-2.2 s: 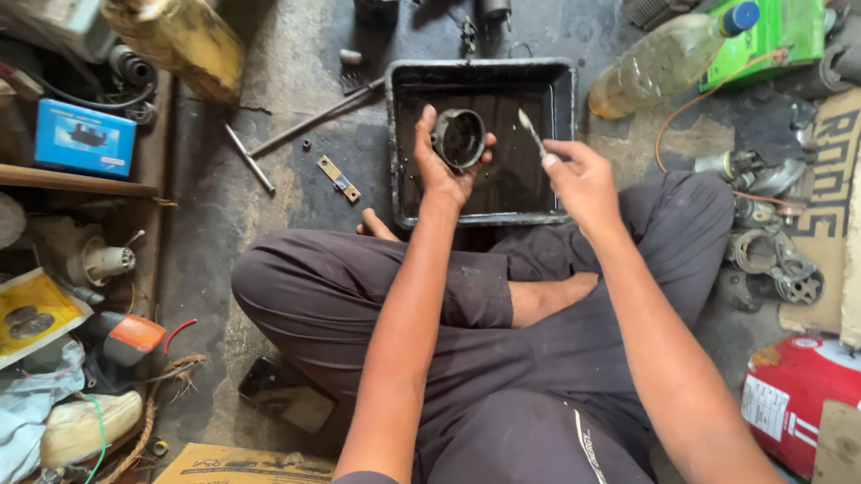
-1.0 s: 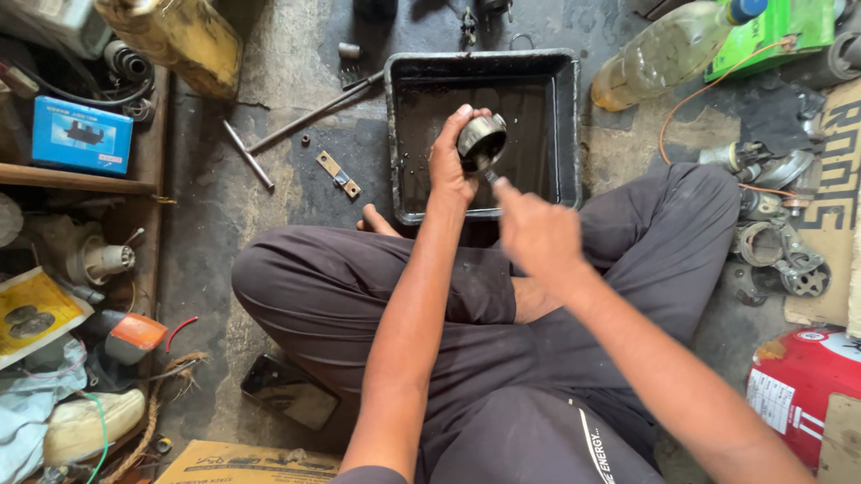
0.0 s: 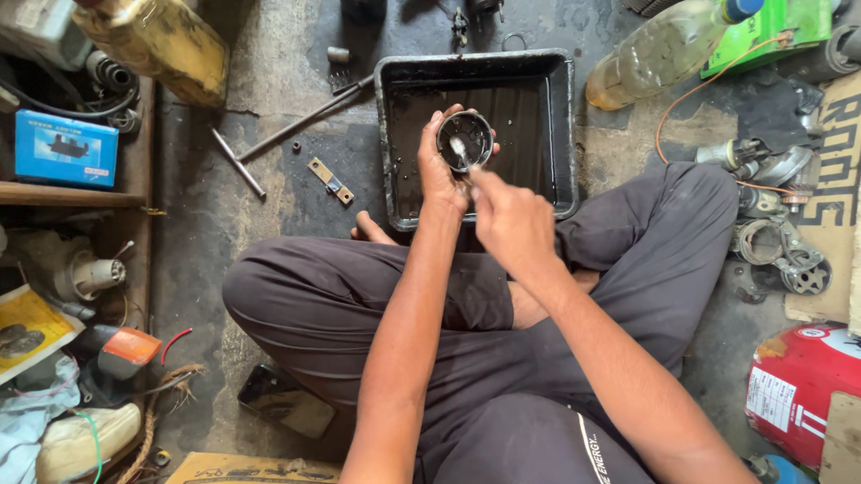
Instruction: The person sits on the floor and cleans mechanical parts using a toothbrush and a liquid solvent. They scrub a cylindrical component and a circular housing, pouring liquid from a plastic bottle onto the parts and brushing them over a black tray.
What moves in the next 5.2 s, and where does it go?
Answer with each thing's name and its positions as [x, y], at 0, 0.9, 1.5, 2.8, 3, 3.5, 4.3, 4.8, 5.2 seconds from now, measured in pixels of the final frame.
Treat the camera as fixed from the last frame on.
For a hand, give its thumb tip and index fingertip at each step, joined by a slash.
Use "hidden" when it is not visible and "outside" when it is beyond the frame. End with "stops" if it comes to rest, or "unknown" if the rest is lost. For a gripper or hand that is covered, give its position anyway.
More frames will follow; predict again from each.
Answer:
toothbrush: [470, 167] [465, 169] [470, 175] [491, 168] [483, 155] [474, 165] [488, 180] [514, 162] [478, 184]
left hand: [436, 115]/[459, 107] [437, 115]/[462, 108] [445, 120]/[472, 113] [450, 117]/[477, 113] [449, 117]/[476, 114] [447, 115]/[475, 110] [429, 114]/[448, 102] [421, 114]/[447, 101] [455, 114]/[469, 109]
right hand: [483, 192]/[475, 173] [485, 192]/[479, 177] [490, 191]/[486, 185] [499, 185]/[494, 175] [494, 177]/[492, 160] [482, 183]/[478, 169] [507, 190]/[496, 178] [519, 182]/[516, 167] [483, 209]/[477, 183]

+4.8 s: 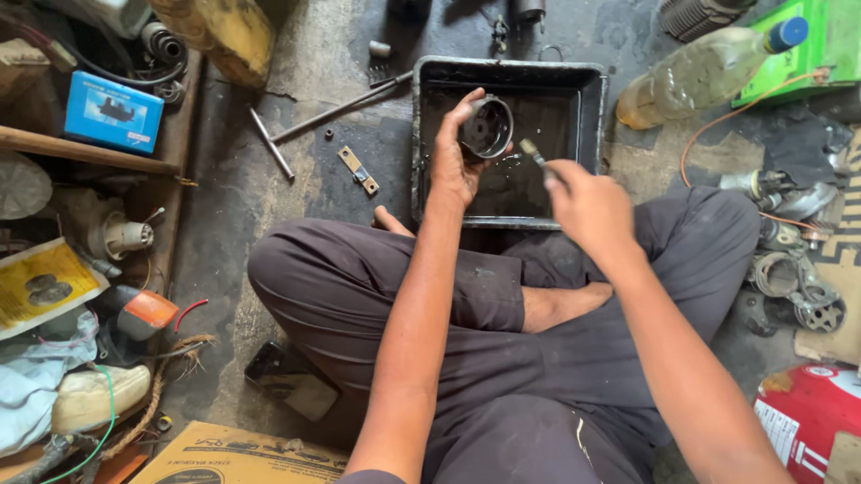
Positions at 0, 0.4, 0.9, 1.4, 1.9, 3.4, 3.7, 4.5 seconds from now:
round metal cup-shaped housing: [486, 128] [500, 141] [499, 142] [497, 138] [493, 140] [499, 134] stops
toothbrush: [543, 164] [507, 182] [496, 193] [509, 199] [520, 170] [517, 149] [519, 160] [520, 153]
left hand: [457, 109]/[483, 99] [491, 112]/[504, 109] [485, 111]/[501, 106] [472, 111]/[500, 112] [505, 161]/[499, 98] [501, 156]/[483, 103] [491, 164]/[493, 100] [503, 171]/[489, 113]
right hand: [547, 184]/[545, 170] [509, 207]/[506, 181] [505, 210]/[502, 190] [516, 208]/[512, 189] [534, 186]/[531, 173] [521, 163]/[518, 144] [524, 172]/[523, 155] [524, 168]/[522, 153]

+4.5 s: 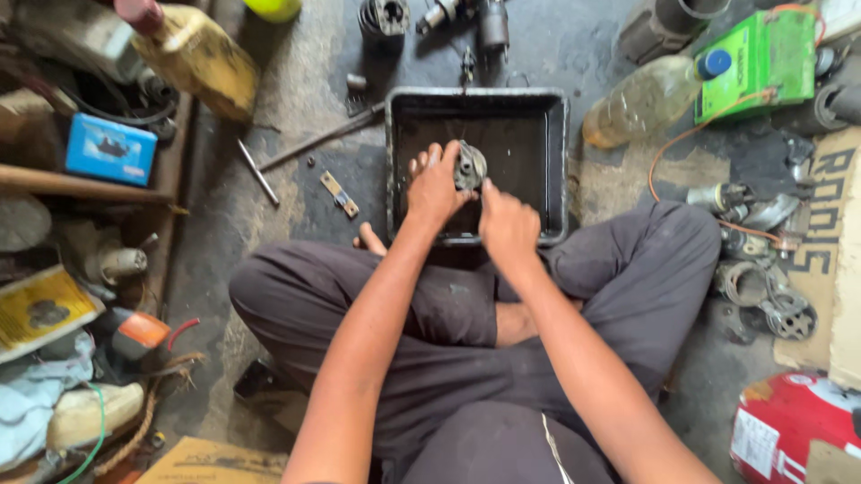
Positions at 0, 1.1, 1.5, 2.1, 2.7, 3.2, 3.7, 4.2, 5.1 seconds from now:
toothbrush: [484, 183] [477, 165] [496, 160] [475, 156] [483, 181] [472, 177] [503, 173] [472, 177] [501, 187]
right hand: [489, 197]/[487, 183] [482, 192]/[482, 186] [493, 173]/[494, 167] [480, 187]/[478, 178] [485, 198]/[484, 183] [478, 196]/[475, 183] [499, 186]/[500, 174] [476, 197]/[474, 183] [497, 203]/[498, 192]

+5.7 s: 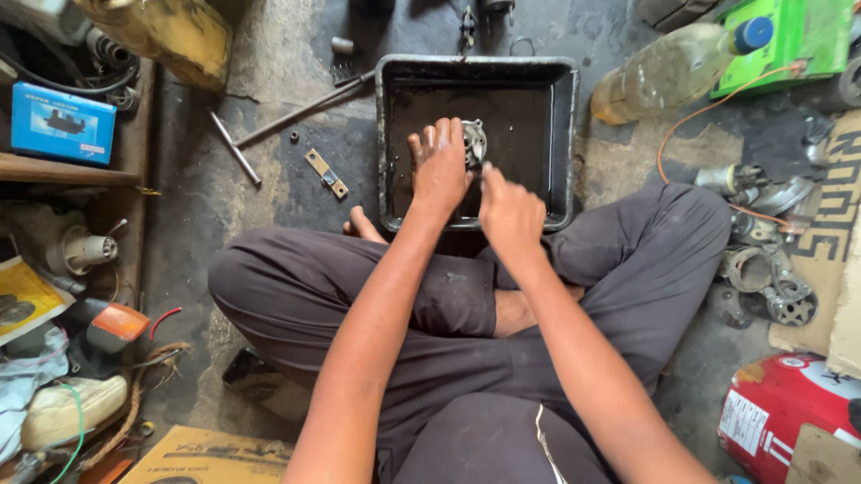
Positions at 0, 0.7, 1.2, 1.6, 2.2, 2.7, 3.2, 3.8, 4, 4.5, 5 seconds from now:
round metal cup-shaped housing: [472, 142] [469, 142] [468, 137] [469, 140] [464, 147] [460, 128] [467, 140] [466, 131] [466, 134] [463, 139] [464, 143]
toothbrush: [483, 163] [487, 166] [482, 130] [484, 170] [516, 170] [509, 162] [480, 155] [478, 136] [492, 139] [512, 153] [481, 157]
left hand: [469, 171]/[454, 117] [468, 166]/[454, 116] [469, 166]/[456, 122] [472, 171]/[458, 121] [465, 175]/[456, 124] [461, 144]/[457, 112] [468, 150]/[459, 119] [466, 151]/[456, 120] [467, 153]/[455, 122] [462, 158]/[447, 132] [468, 150]/[458, 128]
right hand: [483, 177]/[484, 167] [490, 169]/[488, 154] [487, 159]/[486, 145] [491, 192]/[489, 180] [519, 188]/[518, 175] [506, 181]/[508, 167] [485, 161]/[486, 142] [477, 163]/[478, 146] [490, 161]/[493, 143] [507, 168]/[508, 152] [489, 167]/[491, 151]

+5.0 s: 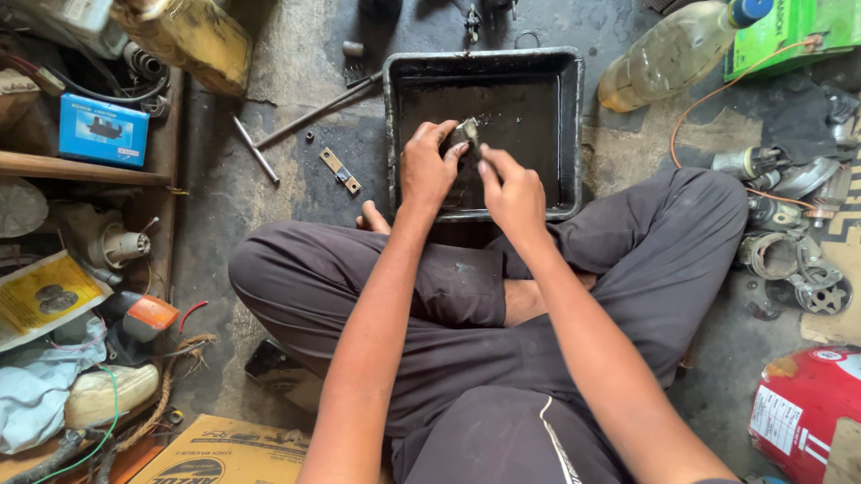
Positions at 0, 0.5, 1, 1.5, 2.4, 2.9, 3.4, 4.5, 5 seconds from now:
toothbrush: [478, 148] [480, 128] [503, 146] [485, 134] [476, 145] [481, 146] [492, 138] [481, 145] [489, 145]
left hand: [465, 142]/[456, 121] [464, 140]/[454, 120] [466, 153]/[458, 117] [472, 162]/[462, 121] [468, 155]/[456, 129] [469, 154]/[457, 129] [461, 158]/[458, 124] [471, 150]/[463, 130] [470, 152]/[460, 132]

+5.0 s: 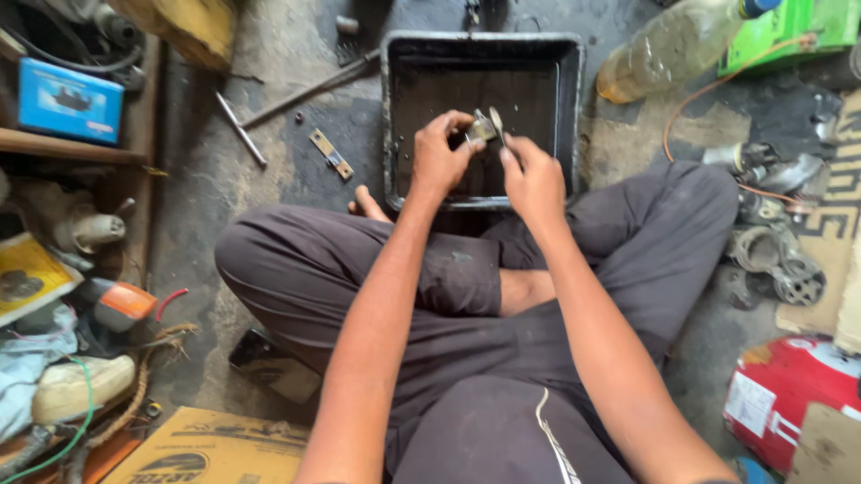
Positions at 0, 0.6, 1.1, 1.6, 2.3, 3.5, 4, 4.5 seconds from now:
toothbrush: [502, 134] [512, 145] [490, 143] [512, 148] [517, 158] [488, 135] [518, 153] [496, 145]
left hand: [481, 142]/[472, 120] [478, 145]/[469, 124] [478, 149]/[471, 102] [478, 144]/[470, 114] [475, 136]/[464, 98] [487, 143]/[467, 109] [482, 163]/[473, 119] [485, 165]/[469, 120]
right hand: [504, 150]/[507, 134] [510, 167]/[512, 151] [501, 155]/[504, 135] [509, 166]/[512, 149] [515, 169]/[517, 157] [495, 145]/[498, 128] [518, 165]/[520, 154] [499, 170]/[502, 154]

